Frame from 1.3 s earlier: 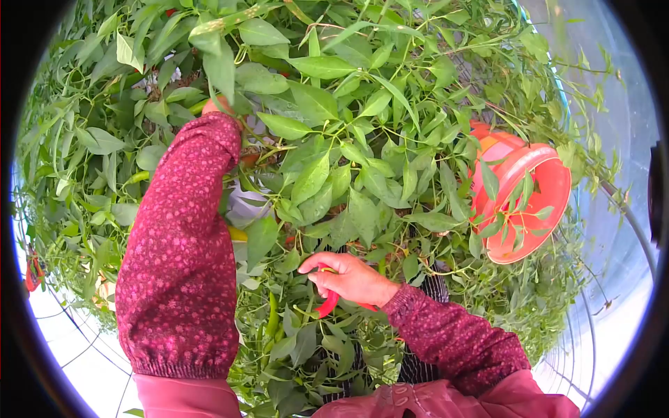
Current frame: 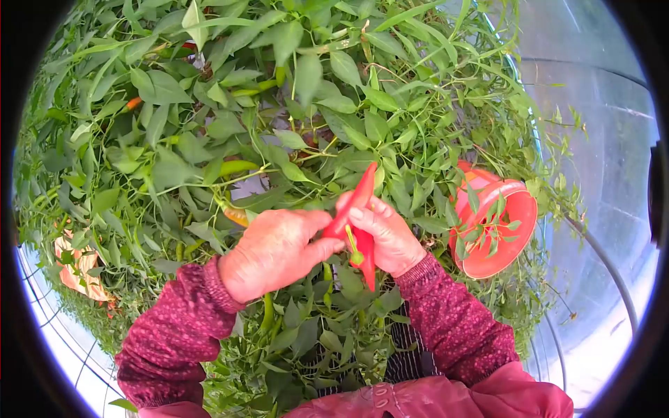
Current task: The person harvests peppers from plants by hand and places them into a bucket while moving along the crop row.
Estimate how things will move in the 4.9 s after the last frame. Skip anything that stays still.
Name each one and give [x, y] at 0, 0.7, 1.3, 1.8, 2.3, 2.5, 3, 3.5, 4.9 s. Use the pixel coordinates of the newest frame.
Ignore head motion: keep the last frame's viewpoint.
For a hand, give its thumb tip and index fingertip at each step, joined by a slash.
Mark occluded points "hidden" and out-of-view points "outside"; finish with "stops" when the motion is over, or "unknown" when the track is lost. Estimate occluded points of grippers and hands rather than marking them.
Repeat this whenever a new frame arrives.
bunch of red chili peppers: [360, 232] [361, 206] [369, 208] [374, 234] [367, 236] [367, 235] [365, 233] [367, 237] [447, 282]
red chili pepper with green stem: hidden hidden hidden hidden hidden hidden [336, 157] [304, 238] [329, 167]
left hand: [329, 243]/[322, 225] [306, 243]/[319, 212] [315, 220]/[308, 196] [317, 239]/[313, 206] [330, 167]/[325, 168] [329, 156]/[323, 162] [296, 142]/[305, 145] [325, 168]/[327, 163] [345, 165]/[347, 147]
right hand: [354, 209]/[342, 204] [359, 205]/[369, 189] [364, 207]/[366, 195] [371, 242]/[366, 218] [364, 246]/[363, 220] [362, 244]/[360, 218] [359, 243]/[358, 216] [366, 246]/[360, 224] [447, 270]/[444, 257]

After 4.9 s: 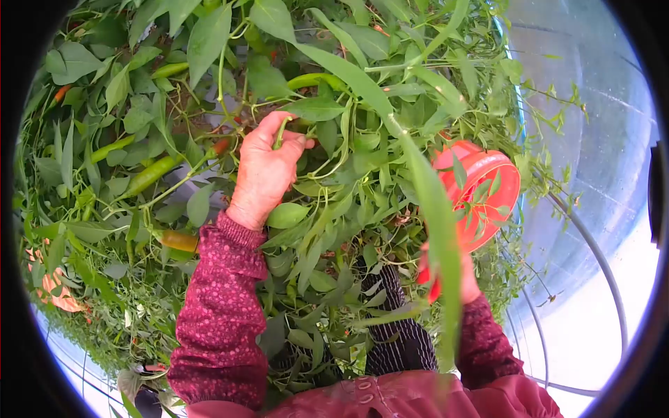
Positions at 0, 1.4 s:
red chili pepper with green stem: [279, 141] [305, 224]
left hand: [300, 138]/[303, 115] [323, 154]/[319, 124]
right hand: [428, 261]/[425, 245] [340, 175]/[341, 161]

